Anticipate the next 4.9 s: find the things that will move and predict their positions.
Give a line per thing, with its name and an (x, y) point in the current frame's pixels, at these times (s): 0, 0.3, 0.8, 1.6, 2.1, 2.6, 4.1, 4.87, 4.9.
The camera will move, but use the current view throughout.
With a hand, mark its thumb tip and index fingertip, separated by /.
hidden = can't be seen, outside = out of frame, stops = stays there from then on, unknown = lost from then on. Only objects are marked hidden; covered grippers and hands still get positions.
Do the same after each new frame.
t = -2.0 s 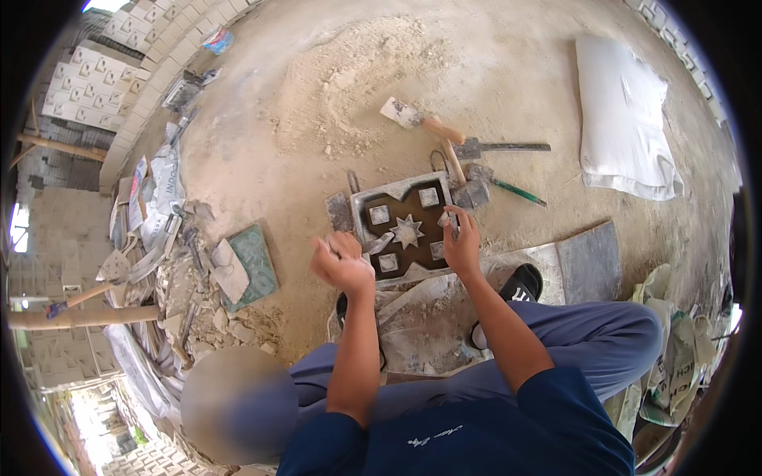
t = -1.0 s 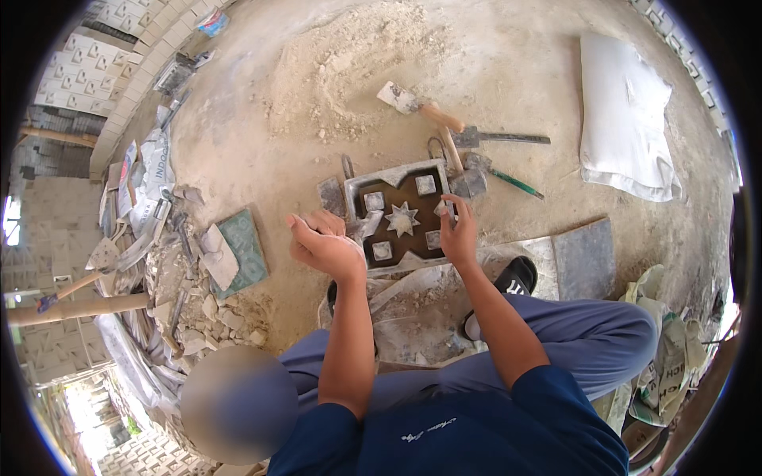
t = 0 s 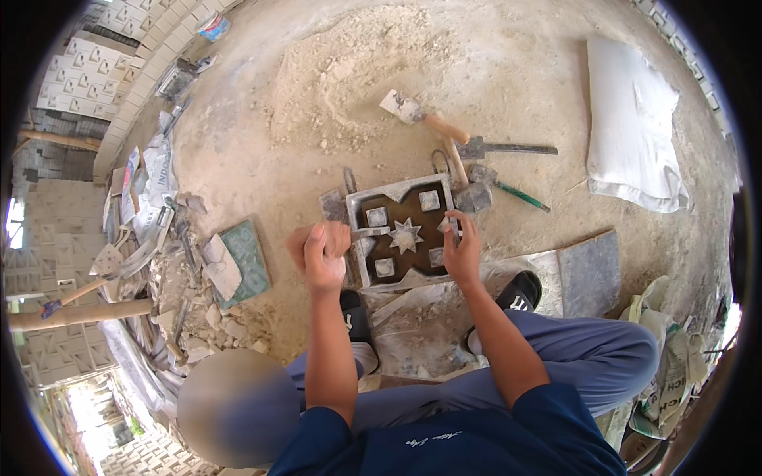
left hand: (313, 223)/(324, 251) (331, 219)/(339, 242) (336, 214)/(340, 243) (337, 206)/(336, 236) (309, 235)/(322, 260) (304, 248)/(326, 271) (349, 195)/(343, 227) (330, 209)/(332, 235) (323, 208)/(328, 233)

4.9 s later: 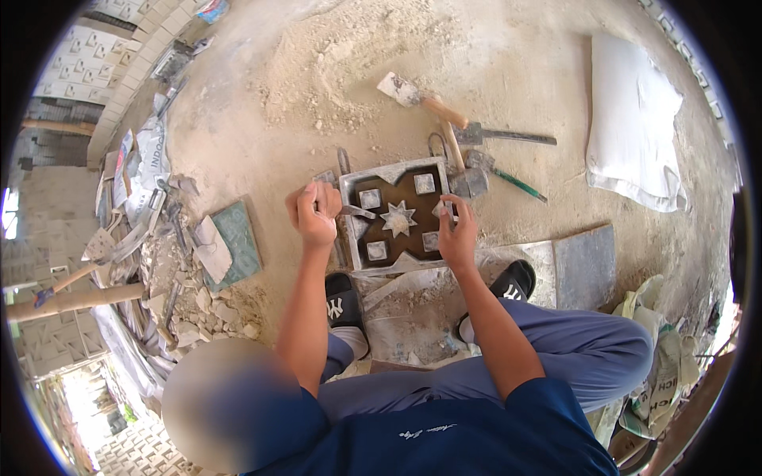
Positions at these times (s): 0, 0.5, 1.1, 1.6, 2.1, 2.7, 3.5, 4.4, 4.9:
metal tamping tool with flat blade: (344, 209) (356, 227) (353, 216) (342, 219) (352, 210) (415, 182) (391, 173) (378, 180) (404, 158)
left hand: (314, 184)/(319, 210) (317, 224)/(342, 245) (312, 203)/(333, 227) (316, 184)/(327, 218) (334, 170)/(347, 222) (361, 187)/(354, 184) (377, 192)/(352, 190) stops
right hand: (447, 209)/(445, 197) (452, 211)/(449, 199) (448, 204)/(447, 193) (447, 207)/(445, 195) (373, 216)/(371, 196) (427, 159)/(419, 164) (438, 156)/(409, 174) (372, 156)/(384, 173) (435, 130)/(419, 150)

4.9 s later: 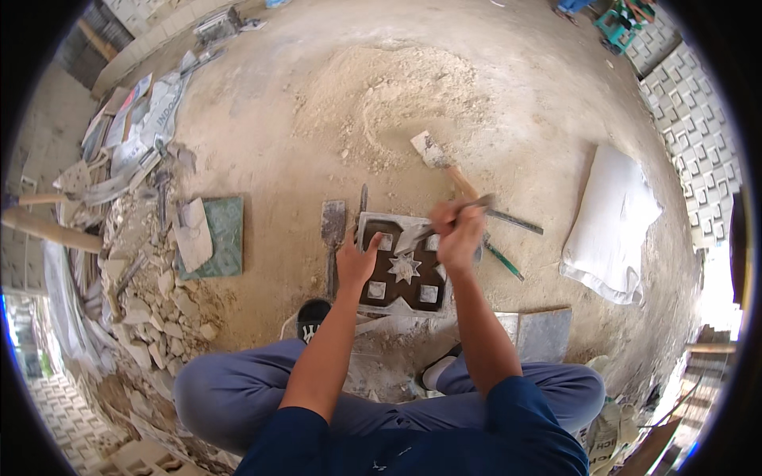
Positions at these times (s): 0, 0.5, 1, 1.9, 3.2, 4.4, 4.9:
metal tamping tool with flat blade: (443, 220) (486, 191) (487, 212) stops
trowel with wooden handle: (444, 164) (444, 164) (442, 160) (403, 133) (433, 132) (405, 133) (414, 142)
left hand: (382, 236)/(357, 226) (369, 233)/(351, 232) (369, 235)/(352, 233) (370, 243)/(352, 239) stops
right hand: (477, 207)/(452, 217) (481, 182)/(483, 178) (447, 177)/(446, 166) (417, 135)/(414, 130) (439, 141)/(439, 140) (416, 138)/(416, 138) (426, 155)/(425, 157)

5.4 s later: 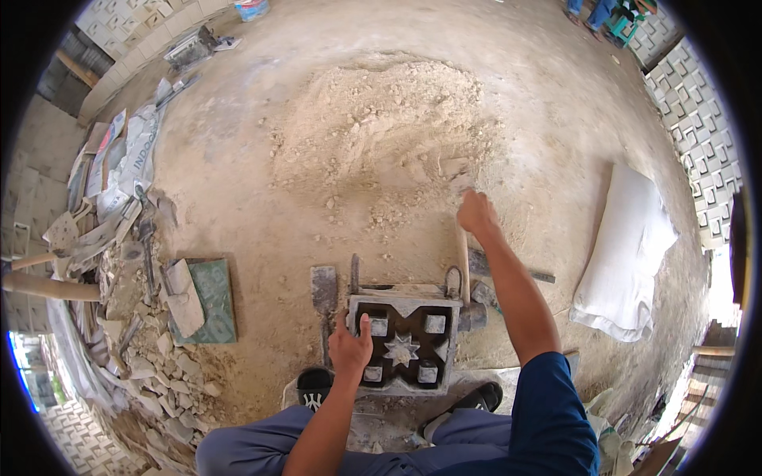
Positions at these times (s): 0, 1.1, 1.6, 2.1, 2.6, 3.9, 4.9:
trowel with wooden handle: (466, 188) (455, 246) (449, 332) (488, 239) (401, 184) (420, 342) (429, 243)
left hand: (366, 315)/(344, 312) (360, 306)/(346, 305) (367, 305)/(344, 293) (369, 309)/(348, 295) (366, 323)/(345, 309) (328, 309)/(351, 286) (359, 331)/(341, 300)
right hand: (467, 208)/(470, 199) (471, 279)/(465, 248) (479, 356)/(461, 336) (487, 263)/(487, 245) (401, 193)/(405, 199) (440, 367)/(430, 346) (431, 250)/(432, 245)

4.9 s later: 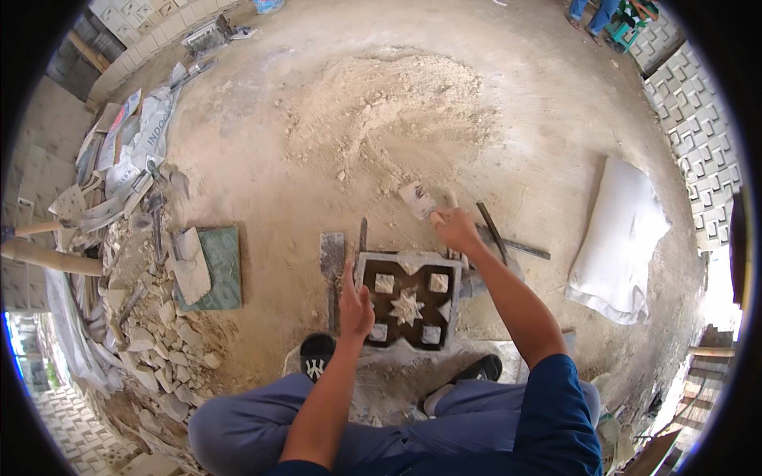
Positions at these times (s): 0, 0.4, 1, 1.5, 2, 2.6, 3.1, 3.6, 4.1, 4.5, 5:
trowel with wooden handle: (431, 213) (391, 165) (448, 258) (423, 333) (472, 261) (426, 155) (449, 161) (491, 283) (476, 327) (481, 300) (500, 277)
right hand: (433, 219)/(434, 215) (390, 167)/(390, 171) (459, 289)/(456, 264) (449, 356)/(437, 341) (478, 285)/(482, 264) (428, 158)/(428, 159) (452, 177)/(457, 168) (496, 317)/(503, 294) (486, 362)/(484, 345) (482, 334)/(484, 315) (503, 298)/(510, 284)

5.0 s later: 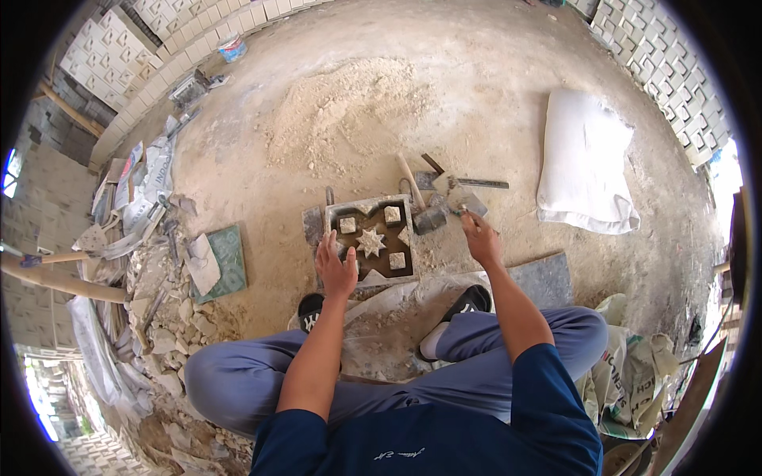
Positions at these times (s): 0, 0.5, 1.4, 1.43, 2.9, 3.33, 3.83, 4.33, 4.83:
metal tamping tool with flat blade: (439, 170) (439, 170) (464, 151) (471, 147) (312, 200) (309, 197) (324, 194) (320, 217) (324, 212)
left hand: (352, 250)/(332, 232) (354, 242)/(336, 222) (346, 243)/(326, 224) (346, 242)/(326, 224) (351, 251)/(346, 262) stops
right hand: (468, 226)/(472, 213) (475, 205)/(475, 197) (464, 145)/(469, 145) (471, 140)/(476, 141) (327, 185)/(329, 195) (322, 189)/(327, 195) (309, 200)/(326, 206) (317, 209)/(333, 223) (322, 202)/(334, 216)

